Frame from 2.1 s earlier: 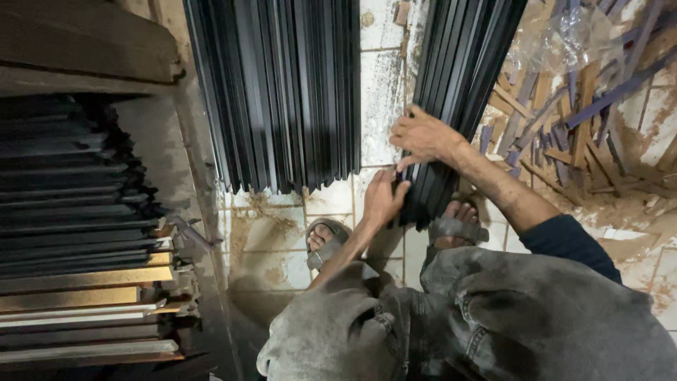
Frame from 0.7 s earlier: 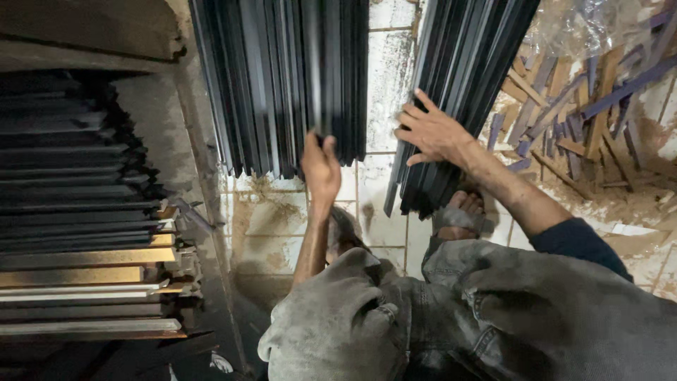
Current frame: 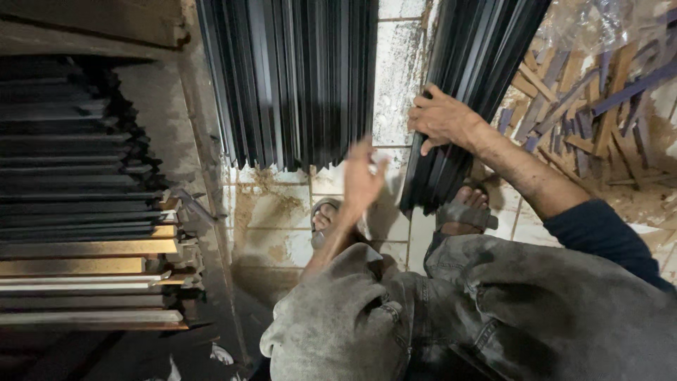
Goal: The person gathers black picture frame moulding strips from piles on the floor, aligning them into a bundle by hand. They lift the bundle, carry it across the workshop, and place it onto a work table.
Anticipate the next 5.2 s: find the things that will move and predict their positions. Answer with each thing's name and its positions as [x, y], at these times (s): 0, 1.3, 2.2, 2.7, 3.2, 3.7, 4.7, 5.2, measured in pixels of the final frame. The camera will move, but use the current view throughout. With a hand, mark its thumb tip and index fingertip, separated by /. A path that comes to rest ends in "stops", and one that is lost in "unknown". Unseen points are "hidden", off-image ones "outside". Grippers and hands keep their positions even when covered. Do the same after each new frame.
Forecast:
black moulding strip: hidden [419, 76] [260, 73] hidden hidden hidden hidden hidden
black moulding strip: hidden hidden hidden [431, 98] [346, 70] [291, 69] hidden hidden
left hand: [386, 157]/[371, 137] [417, 120]/[409, 117] [273, 105]/[261, 100] [425, 160]/[414, 146] [343, 129]/[338, 121] [319, 114]/[294, 91] [438, 151]/[431, 126] [358, 126]/[345, 112]
right hand: [425, 156]/[417, 128] [419, 149]/[435, 102] [427, 153]/[422, 116] [429, 148]/[424, 120] [430, 123]/[460, 81] [435, 117]/[479, 65] [444, 99]/[462, 93] [431, 115]/[463, 94]

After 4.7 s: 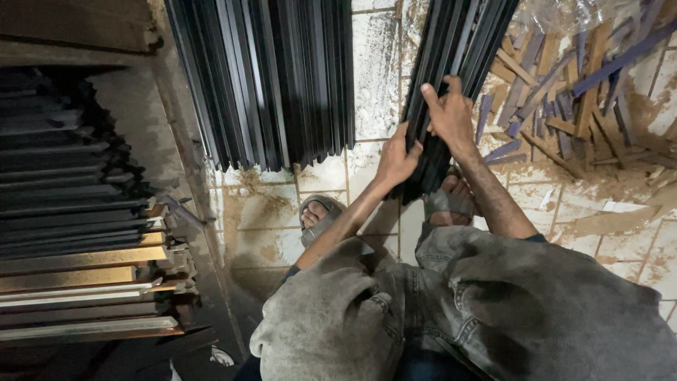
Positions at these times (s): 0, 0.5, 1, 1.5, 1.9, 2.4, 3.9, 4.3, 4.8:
black moulding strip: hidden hidden hidden hidden hidden [419, 92] [264, 78] [239, 80] hidden
left hand: [423, 141]/[414, 116] [341, 121]/[327, 107] [263, 103]/[241, 89] [423, 138]/[401, 118] [424, 139]/[403, 122] [436, 134]/[411, 126] [274, 110]/[262, 106] [260, 100]/[237, 88] [411, 139]/[400, 125]
right hand: [426, 89]/[444, 81] [415, 105]/[445, 82] [422, 103]/[443, 92] [425, 103]/[442, 93] [425, 102]/[455, 73] [424, 91]/[448, 82] [399, 125]/[449, 82] [404, 118]/[451, 78] [401, 118]/[436, 83]

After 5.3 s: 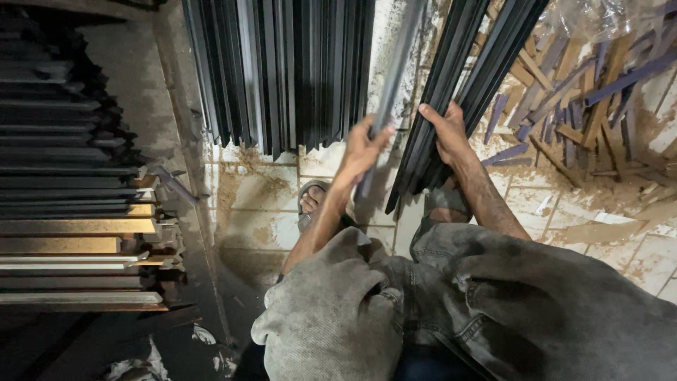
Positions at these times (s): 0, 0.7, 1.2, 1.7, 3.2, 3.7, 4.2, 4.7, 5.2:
small bundle of black moulding strips: [480, 91] [480, 91] [480, 91] [480, 91] [480, 91] [473, 98] [468, 103] [263, 182] [92, 275]
black moulding strip: [389, 90] [248, 50] hidden hidden hidden hidden hidden hidden hidden
black moulding strip: hidden hidden [410, 95] [392, 84] hidden hidden hidden hidden hidden
black moulding strip: hidden hidden [436, 96] [429, 99] [420, 99] [330, 67] hidden hidden hidden
left hand: [395, 126]/[394, 119] [256, 63]/[240, 46] [402, 148]/[396, 138] [384, 128]/[381, 124] [401, 154]/[400, 136] [337, 109]/[318, 87] [411, 148]/[396, 121] [352, 157]/[330, 132] [257, 221]/[232, 218]
right hand: [423, 106]/[425, 102] [417, 113]/[421, 104] [419, 109]/[415, 102] [413, 115]/[411, 111] [416, 111]/[405, 112] [426, 133]/[496, 98] [436, 114]/[469, 83] [331, 154]/[334, 77] [340, 122]/[340, 71]

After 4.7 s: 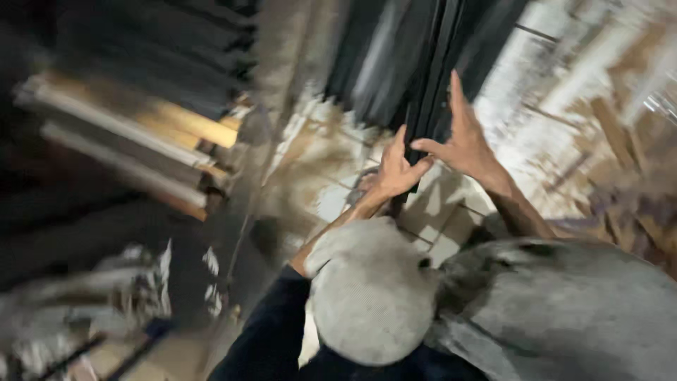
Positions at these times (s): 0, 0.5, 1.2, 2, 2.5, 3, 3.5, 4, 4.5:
large bundle of black moulding strips: [397, 64] [397, 64] [397, 64] [397, 64] [434, 12] [425, 25] [418, 31] [420, 41] [422, 34]
small bundle of black moulding strips: [432, 85] [243, 120] [157, 23] hidden hidden hidden hidden hidden hidden
left hand: [431, 157]/[422, 127] [314, 180]/[294, 168] outside outside outside outside outside outside/[367, 22] outside/[383, 5]
right hand: [416, 144]/[456, 76] [434, 122]/[457, 77] [421, 127]/[441, 88] [517, 2]/[513, 14] [496, 23]/[496, 27] [471, 37]/[480, 35] [450, 47]/[486, 37] [455, 41]/[493, 49] [467, 32]/[459, 36]

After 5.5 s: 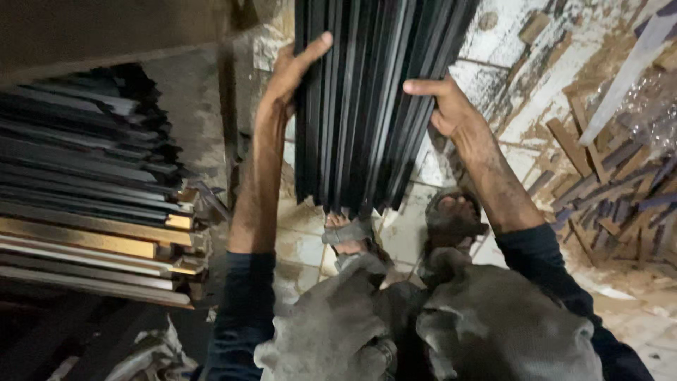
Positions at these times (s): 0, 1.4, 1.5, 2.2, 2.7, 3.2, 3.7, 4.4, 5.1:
large bundle of black moulding strips: [368, 104] [382, 110] [381, 116] [392, 115] [399, 120] [405, 115] [409, 108] stops
left hand: [327, 50]/[306, 39] [330, 53]/[309, 59] [325, 57]/[316, 64] [332, 79]/[342, 79] [345, 90]/[350, 85] [353, 87]/[356, 83] [353, 83]/[367, 72] [355, 84]/[372, 83] [363, 94]/[374, 74]
right hand: [412, 85]/[408, 75] [441, 97]/[417, 82] [438, 94]/[413, 92] [452, 93]/[420, 90] [468, 75]/[432, 75] [472, 66]/[441, 61] [477, 47]/[445, 50] [480, 46]/[442, 43] [470, 61]/[441, 72]

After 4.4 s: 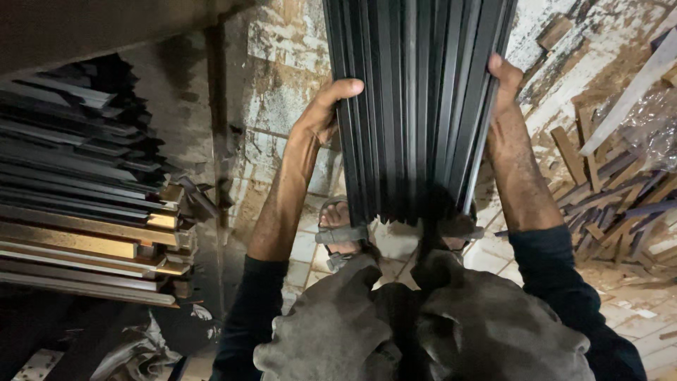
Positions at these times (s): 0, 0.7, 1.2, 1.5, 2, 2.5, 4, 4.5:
large bundle of black moulding strips: [415, 108] [417, 109] [417, 107] [414, 105] [409, 108] [406, 104] [362, 124] [372, 142]
left hand: [360, 82]/[375, 78] [369, 94]/[377, 68] [366, 101]/[375, 53] [367, 95]/[382, 50] [365, 110]/[384, 57] [363, 114]/[374, 54] [316, 161]/[316, 104] [323, 165]/[350, 113]
right hand: [495, 50]/[453, 42] [485, 67]/[454, 77] [486, 70]/[456, 72] [474, 67]/[455, 72] [465, 75]/[450, 77] [462, 89]/[452, 87] [404, 164]/[393, 132] [417, 178]/[395, 137]

